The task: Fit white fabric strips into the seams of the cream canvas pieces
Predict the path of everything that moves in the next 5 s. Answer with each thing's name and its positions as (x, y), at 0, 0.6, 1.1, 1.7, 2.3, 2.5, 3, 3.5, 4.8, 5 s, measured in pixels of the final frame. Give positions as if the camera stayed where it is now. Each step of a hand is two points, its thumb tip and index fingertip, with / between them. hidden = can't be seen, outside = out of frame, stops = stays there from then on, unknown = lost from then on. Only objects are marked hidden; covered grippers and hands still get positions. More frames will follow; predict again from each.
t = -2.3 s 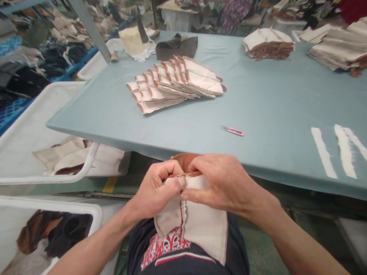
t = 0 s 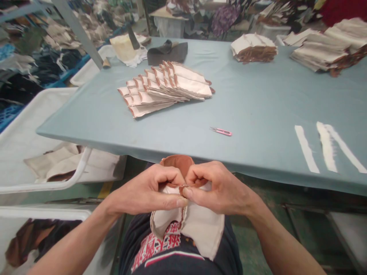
cream canvas piece with brown lining: (188, 210) (188, 208) (178, 209) (172, 206) (184, 209) (184, 204) (180, 210) (185, 219) (188, 197) (185, 198)
left hand: (188, 202)/(176, 200) (188, 189)/(178, 197) (176, 185)/(166, 192) (160, 184)/(162, 189) (168, 185)/(174, 191) (167, 186)/(174, 184) (173, 197)/(165, 207) (175, 202)/(174, 209) (179, 187)/(179, 189) (182, 183)/(181, 190)
right hand: (184, 191)/(197, 194) (194, 186)/(201, 193) (185, 181)/(188, 189) (177, 184)/(182, 190) (175, 191)/(185, 189) (184, 193)/(188, 196) (179, 199)/(187, 204) (181, 201)/(208, 205) (178, 186)/(197, 188) (181, 185)/(197, 184)

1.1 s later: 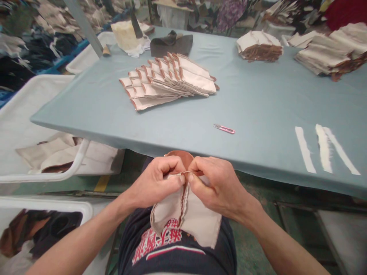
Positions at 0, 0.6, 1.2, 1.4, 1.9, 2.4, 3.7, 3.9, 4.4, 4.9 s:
cream canvas piece with brown lining: (186, 202) (179, 199) (194, 202) (194, 197) (190, 202) (198, 212) (200, 189) (195, 191) (189, 190) (193, 194)
left hand: (184, 179)/(174, 185) (167, 177)/(169, 182) (176, 178)/(182, 184) (176, 179)/(183, 177) (182, 189)/(175, 199) (189, 194)/(184, 201) (190, 179)/(189, 182) (192, 176)/(191, 183) (191, 178)/(184, 187) (195, 184)/(188, 190)
right hand: (193, 175)/(195, 183) (184, 177)/(190, 184) (186, 184)/(195, 182) (193, 186)/(198, 190) (189, 192)/(197, 196) (193, 194)/(219, 199) (193, 178)/(209, 181) (192, 178)/(208, 178) (188, 187)/(201, 178) (189, 189)/(206, 182)

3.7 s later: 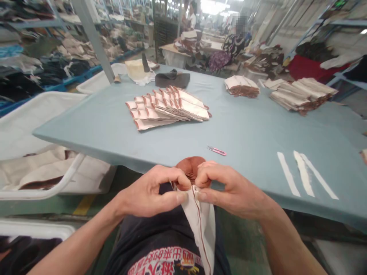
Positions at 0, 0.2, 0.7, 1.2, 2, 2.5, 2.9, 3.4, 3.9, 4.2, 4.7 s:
cream canvas piece with brown lining: (196, 206) (191, 209) (186, 209) (189, 212) (184, 215) (187, 215) (183, 207) (176, 208) (173, 205) (176, 204) (181, 199)
left hand: (188, 197)/(186, 199) (189, 194)/(187, 201) (188, 196)/(181, 205) (191, 201)/(185, 208) (182, 203)/(180, 207) (182, 199)/(180, 206) (179, 189)/(177, 200) (176, 187)/(176, 200) (177, 192)/(173, 204) (177, 193)/(177, 206) (178, 187)/(177, 203)
right hand: (190, 195)/(203, 199) (189, 195)/(202, 196) (185, 205)/(196, 197) (186, 207)/(201, 201) (183, 199)/(194, 203) (184, 196)/(194, 200) (191, 193)/(190, 189) (184, 202)/(188, 216) (188, 205)/(182, 211) (187, 207)/(185, 209) (195, 191)/(194, 193)

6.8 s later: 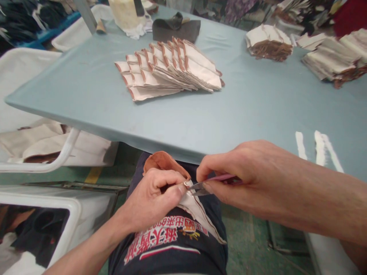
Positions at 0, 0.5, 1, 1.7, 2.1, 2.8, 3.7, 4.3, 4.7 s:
cream canvas piece with brown lining: (186, 196) (188, 203) (185, 202) (185, 194) (187, 187) (195, 186) (186, 173) (177, 183) (172, 188)
pink thread snips: (213, 183) (202, 187) (214, 201) (200, 174) (199, 177) (205, 162) (238, 134) stops
left hand: (183, 188)/(174, 204) (184, 193)/(176, 209) (178, 185)/(171, 200) (178, 177)/(173, 200) (194, 188)/(184, 196) (193, 175)/(187, 188) (193, 170)/(187, 180) (178, 166)/(176, 182) (171, 160)/(171, 182)
right hand: (212, 181)/(207, 190) (208, 183)/(215, 197) (234, 230)/(239, 255) (186, 187)/(197, 184) (188, 184)/(195, 188) (207, 162)/(205, 170) (190, 173)/(192, 181) (178, 177)/(186, 187) (176, 178)/(182, 188)

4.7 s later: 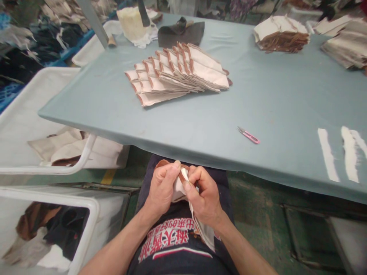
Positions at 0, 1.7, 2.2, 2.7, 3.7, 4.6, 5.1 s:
cream canvas piece with brown lining: (181, 189) hidden (216, 180) (198, 195) (195, 203) (197, 205) (190, 193)
white fabric strip: (328, 154) (337, 132) (308, 142) (235, 166) (213, 191) (206, 184) (209, 194)
right hand: (185, 180)/(192, 190) (320, 129)/(325, 128) (298, 137)/(279, 152) (235, 167)/(231, 172) (216, 192)/(217, 202) (199, 185)/(199, 178) (205, 187)/(209, 200)

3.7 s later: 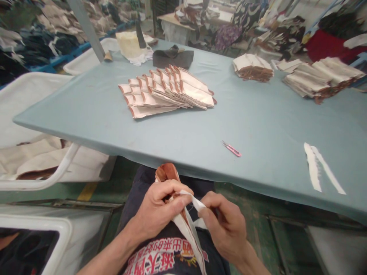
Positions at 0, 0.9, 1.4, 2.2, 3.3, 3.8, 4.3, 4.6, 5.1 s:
cream canvas piece with brown lining: (181, 218) (183, 220) (177, 207) (184, 201) (167, 199) (166, 205) (171, 203) (171, 201) (175, 196)
white fabric strip: hidden (213, 206) (227, 210) (215, 212) hidden hidden (178, 205) (189, 202) (203, 208)
left hand: (187, 196)/(189, 201) (189, 195)/(184, 208) (162, 178)/(174, 189) (184, 196)/(182, 205) (173, 189)/(179, 203) (172, 190)/(172, 207) (175, 188)/(171, 206) (175, 185)/(174, 203) (182, 198)/(181, 205)
right hand: (201, 205)/(202, 215) (185, 199)/(186, 191) (191, 201)/(196, 214) (193, 212)/(197, 223) (184, 192)/(188, 206) (182, 193)/(184, 204) (184, 192)/(186, 201) (184, 192)/(187, 199) (181, 195)/(187, 202)

